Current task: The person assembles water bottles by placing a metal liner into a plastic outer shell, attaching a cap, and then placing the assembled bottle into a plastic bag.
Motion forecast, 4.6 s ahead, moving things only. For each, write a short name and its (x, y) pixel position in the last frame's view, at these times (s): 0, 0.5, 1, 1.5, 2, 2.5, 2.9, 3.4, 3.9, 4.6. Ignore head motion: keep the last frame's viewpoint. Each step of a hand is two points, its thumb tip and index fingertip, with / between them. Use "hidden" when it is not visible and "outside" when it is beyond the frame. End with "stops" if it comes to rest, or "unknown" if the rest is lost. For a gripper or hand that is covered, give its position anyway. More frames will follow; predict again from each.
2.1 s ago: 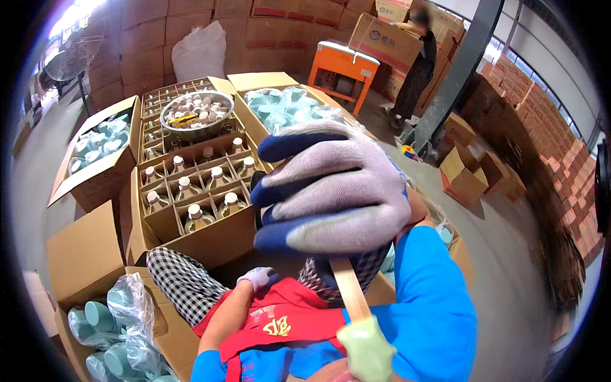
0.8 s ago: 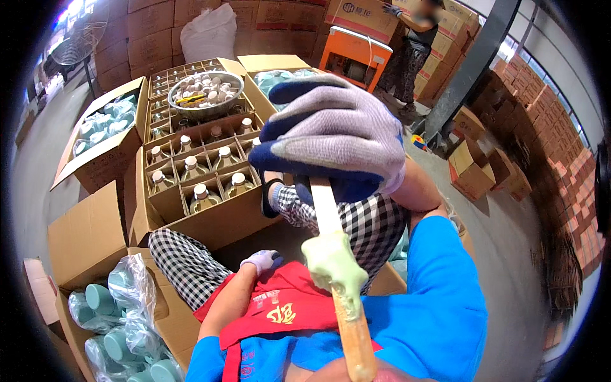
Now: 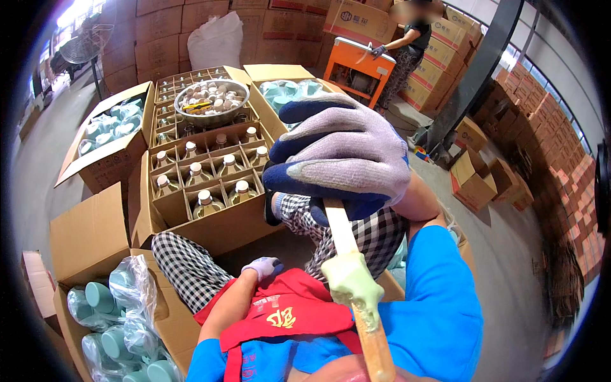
wooden popsicle stick with green ice cream: (356, 285) (354, 281) (350, 284) (343, 286) (338, 284) (340, 280) (342, 285) (345, 286) (336, 297) (339, 292)
right hand: (293, 199)/(273, 170) (283, 195)/(277, 175) (284, 197)/(271, 176) (282, 199)/(264, 177) (292, 209)/(266, 182) (297, 208)/(269, 180) (304, 207)/(278, 179) (298, 209)/(270, 181) (286, 217)/(257, 194) (284, 193)/(267, 184)

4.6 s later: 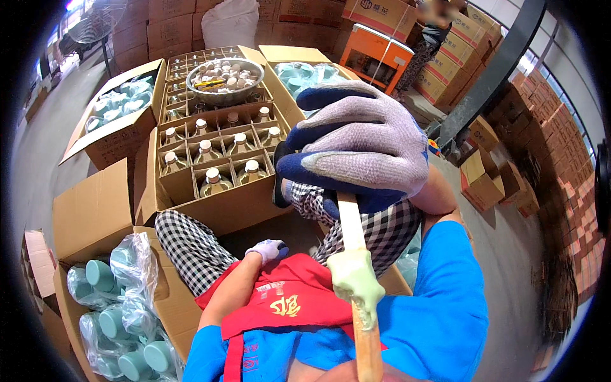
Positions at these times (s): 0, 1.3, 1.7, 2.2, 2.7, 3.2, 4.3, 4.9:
wooden popsicle stick with green ice cream: (358, 283) (395, 200) (383, 233) (401, 353) (396, 341) (354, 255) hidden hidden
left hand: (286, 250)/(284, 248) (286, 251)/(283, 249) (285, 250)/(283, 249) (287, 249)/(285, 245) (287, 250)/(284, 248) (286, 250)/(283, 248) (280, 259)/(279, 254) (266, 262)/(267, 262)
right hand: (305, 173)/(290, 161) (334, 172)/(316, 96) (332, 169)/(316, 119) (325, 276)/(320, 279) (316, 287)/(320, 292) (308, 173)/(289, 132) (452, 160)/(446, 149) (434, 262)/(434, 255)

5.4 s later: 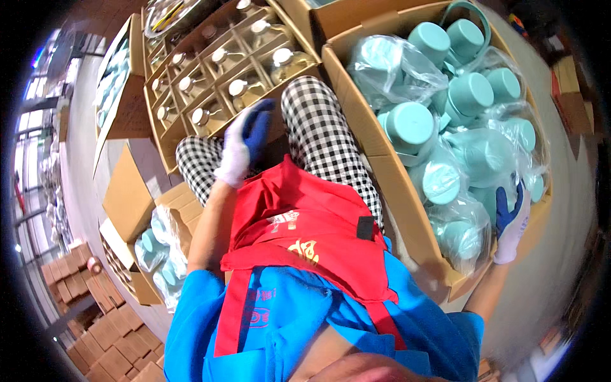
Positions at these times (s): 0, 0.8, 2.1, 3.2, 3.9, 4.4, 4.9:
teal plastic thermos shell: (489, 202) (495, 192) (536, 223) (208, 137) (186, 161) (242, 127) (218, 143)
clear plastic bag: hidden (479, 203) (521, 218) (149, 139) (85, 55) (240, 204) hidden
round teal base cap with black center: hidden hidden (487, 188) (135, 136) (101, 133) (179, 82) (141, 103)
left hand: (264, 120)/(268, 104) (196, 221)/(217, 199) (265, 168)/(295, 174) (86, 203)/(75, 177) (63, 140)/(65, 119) (250, 218)/(256, 202) (116, 112)/(140, 88)
right hand: (505, 188)/(519, 174) (477, 225)/(493, 211) (544, 229)/(553, 210) (228, 114)/(220, 113) unknown

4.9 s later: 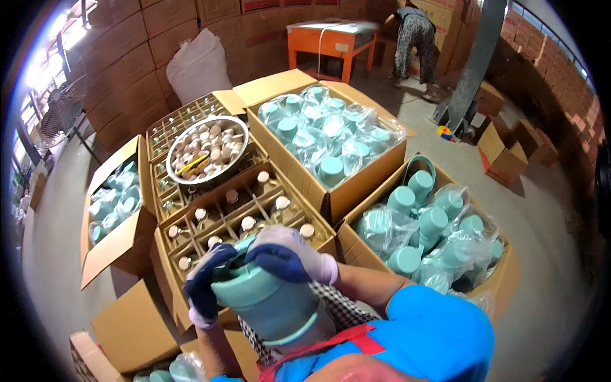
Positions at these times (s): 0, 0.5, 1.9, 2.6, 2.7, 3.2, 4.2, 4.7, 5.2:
teal plastic thermos shell: (275, 306) (300, 297) (283, 305) (271, 319) (275, 315) (277, 309) (281, 324) stops
round teal base cap with black center: (250, 267) (249, 254) (266, 219) (279, 227) (279, 227) (266, 223) (287, 188) (252, 274) (250, 289)
shiny silver thermos liner: (189, 266) (189, 266) (191, 256) (246, 289) (258, 291) (263, 282) (261, 297) hidden hidden
left hand: (213, 265)/(228, 247) (223, 266)/(221, 241) (181, 248)/(168, 231) (222, 293)/(220, 252) (251, 304)/(254, 262) (257, 292)/(262, 261) (205, 246)/(203, 222) (217, 313)/(211, 275) (189, 289)/(222, 274)
right hand: (257, 258)/(252, 254) (265, 240)/(246, 224) (279, 209)/(280, 201) (272, 277)/(267, 237) (275, 283)/(265, 233) (263, 245)/(256, 224) (251, 223)/(231, 211) (263, 213)/(234, 253) (290, 282)/(271, 281)

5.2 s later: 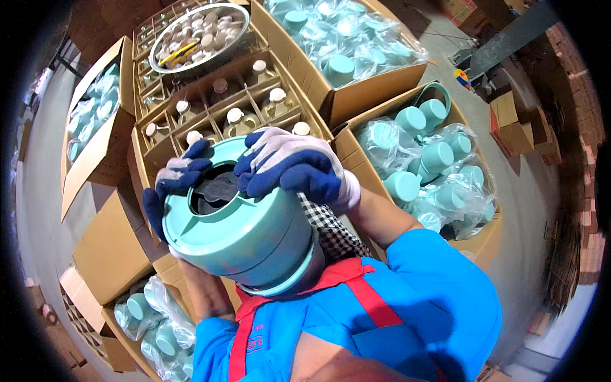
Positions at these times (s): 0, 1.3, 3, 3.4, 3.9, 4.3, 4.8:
teal plastic thermos shell: (263, 239) (259, 229) (328, 277) (267, 240) stops
clear plastic bag: hidden hidden (222, 236) (154, 89) (198, 58) (190, 100) (191, 113)
round teal base cap with black center: (224, 194) (219, 170) (405, 198) (240, 184) stops
left hand: (147, 197)/(189, 174) (160, 205)/(159, 177) (172, 203)/(171, 183) (61, 102)/(71, 76) (167, 61)/(167, 52) (182, 96)/(178, 81) (140, 168)/(142, 152)
right hand: (281, 190)/(253, 186) (255, 91)/(223, 100) (413, 162)/(402, 148) (172, 83)/(171, 89) outside (207, 74)/(185, 76) (256, 96)/(244, 94)

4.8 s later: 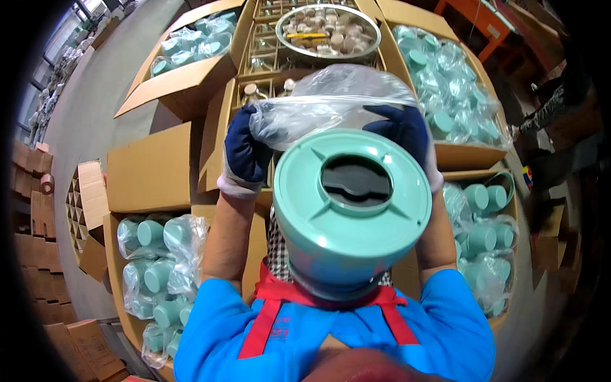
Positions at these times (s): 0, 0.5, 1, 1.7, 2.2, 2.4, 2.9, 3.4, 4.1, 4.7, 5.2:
teal plastic thermos shell: (344, 244) (336, 213) (343, 229) (455, 352) (470, 316) (478, 317) stops
clear plastic bag: (334, 100) (315, 173) (341, 182) (455, 350) (471, 316) stops
round teal base cap with black center: (354, 184) (347, 147) (370, 152) (506, 340) hidden hidden hidden hidden hidden hidden hidden
teal plastic thermos shell: hidden hidden hidden hidden (500, 311) (500, 311) (488, 307) (519, 334) (362, 302) (366, 261) (365, 211)
clear plastic bag: hidden hidden hidden hidden (495, 309) (495, 309) (478, 301) (511, 323) (360, 274) (314, 302) hidden
left hand: (255, 117)/(264, 105) (287, 288)/(296, 283) (309, 248)/(305, 226) (454, 319)/(462, 309) (418, 283)/(422, 279) (420, 282)/(423, 280) (425, 277)/(422, 282) (425, 282)/(431, 277) (356, 236)/(384, 165) (332, 304)/(348, 289) (308, 140)/(334, 117)
right hand: (383, 117)/(370, 108) (372, 246)/(382, 216) (376, 246)/(375, 218) (436, 355)/(449, 353) (463, 308)/(465, 301) (502, 319)/(505, 314) (473, 298)/(477, 292) (521, 330)/(528, 323) (415, 232)/(416, 180) (392, 161)/(376, 150) (382, 171)/(362, 151)

